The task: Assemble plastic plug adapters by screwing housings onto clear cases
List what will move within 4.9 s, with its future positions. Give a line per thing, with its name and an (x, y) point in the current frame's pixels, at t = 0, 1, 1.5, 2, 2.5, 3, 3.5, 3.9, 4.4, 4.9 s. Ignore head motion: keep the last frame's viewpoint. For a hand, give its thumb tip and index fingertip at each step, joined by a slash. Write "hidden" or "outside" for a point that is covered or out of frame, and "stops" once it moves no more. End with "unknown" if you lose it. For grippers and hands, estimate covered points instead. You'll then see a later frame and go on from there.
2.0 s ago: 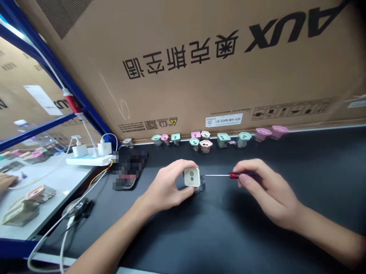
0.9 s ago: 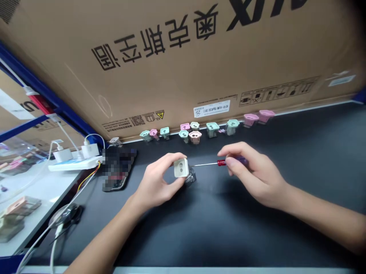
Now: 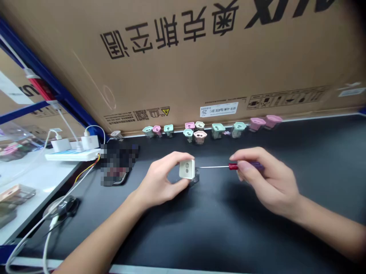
white square plastic housing: (187, 169) (186, 168) (186, 167) (186, 167) (186, 165) (186, 166) (185, 165) (185, 165) (184, 167) (182, 162)
screwdriver with red and purple handle: (233, 166) (228, 166) stops
right hand: (238, 165)/(232, 161) (236, 165)/(226, 158) (232, 163)/(229, 158) (232, 163)/(227, 157) (234, 161)/(228, 159) (233, 163)/(231, 160) (233, 161)/(233, 155) (231, 163)/(232, 158) (232, 160)/(228, 157) (232, 160)/(228, 155)

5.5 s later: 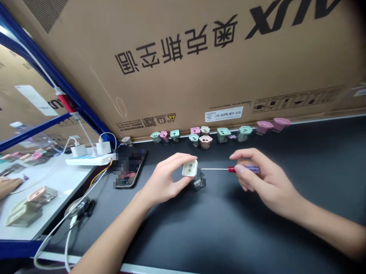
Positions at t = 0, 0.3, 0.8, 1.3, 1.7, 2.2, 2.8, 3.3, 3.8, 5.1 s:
right hand: (236, 166)/(231, 161) (237, 166)/(232, 162) (237, 171)/(232, 167) (236, 171)/(231, 167) (236, 171)/(230, 167) (239, 174)/(233, 168) (232, 175)/(231, 166) (234, 172)/(233, 165) (237, 170)/(231, 167) (238, 168)/(232, 165)

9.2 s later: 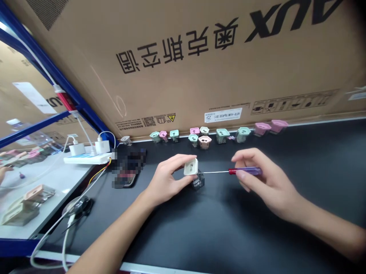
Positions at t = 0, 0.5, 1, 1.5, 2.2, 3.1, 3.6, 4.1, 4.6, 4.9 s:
white square plastic housing: (191, 167) (191, 167) (190, 166) (190, 166) (184, 160) (203, 183) (208, 187) (209, 191) stops
screwdriver with red and purple handle: (232, 171) (231, 175) (232, 172) (230, 173) (225, 161) (222, 160) stops
left hand: (196, 176)/(198, 160) (195, 175)/(199, 160) (194, 175)/(197, 159) (194, 175)/(198, 160) (187, 165)/(181, 152) (214, 199)/(204, 177) (217, 204)/(209, 184) (217, 206)/(212, 188) stops
right hand: (237, 169)/(233, 163) (235, 168)/(232, 165) (236, 167)/(233, 163) (233, 170)/(229, 164) (231, 163)/(224, 161) (220, 193)/(216, 179) (219, 194)/(215, 185) (221, 198)/(217, 190) (220, 200)/(218, 193) (220, 201)/(218, 195)

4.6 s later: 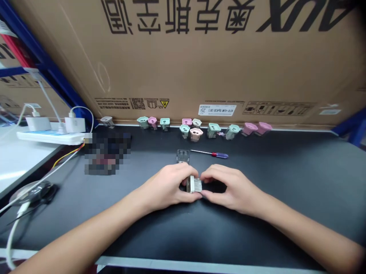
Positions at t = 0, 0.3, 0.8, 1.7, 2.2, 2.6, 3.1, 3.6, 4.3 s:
white square plastic housing: (194, 184) (194, 185) (195, 188) (196, 185) (199, 189) (201, 189) (205, 189) (202, 185) (196, 183)
left hand: (199, 196)/(197, 182) (199, 197)/(197, 182) (199, 198)/(198, 185) (203, 199)/(201, 182) (206, 203)/(204, 188) (209, 203)/(206, 189) (216, 202)/(210, 189) (212, 197)/(206, 182) (206, 207)/(200, 175)
right hand: (205, 192)/(203, 185) (205, 193)/(203, 187) (206, 194)/(203, 188) (212, 193)/(205, 194) (211, 197)/(212, 201) (214, 196)/(214, 202) (218, 195)/(215, 202) (214, 193)/(213, 193) (206, 193)/(204, 181)

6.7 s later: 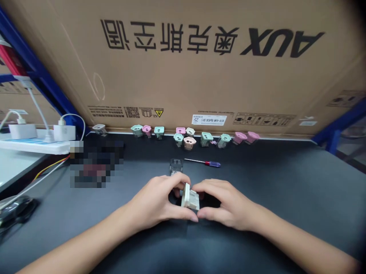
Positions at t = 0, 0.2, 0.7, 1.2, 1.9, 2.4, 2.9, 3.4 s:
white square plastic housing: (190, 199) (190, 199) (194, 194) (195, 199) stops
mint green hexagonal housing: (225, 137) (225, 137) (225, 137) (225, 137) (225, 141) (224, 144) (228, 147) (234, 139)
clear hexagonal plastic case: (222, 144) (222, 144) (222, 144) (222, 144) (222, 144) (220, 152) (224, 154) (225, 152)
left hand: (199, 224)/(190, 191) (199, 224)/(189, 193) (194, 200)/(192, 192) (196, 196)/(190, 191) (199, 203)/(194, 195) stops
right hand: (197, 220)/(190, 196) (195, 216)/(191, 197) (200, 205)/(193, 192) (209, 188)/(207, 179) (229, 150)/(218, 137) (224, 149)/(220, 139) (226, 151)/(225, 143) (235, 142)/(236, 136)

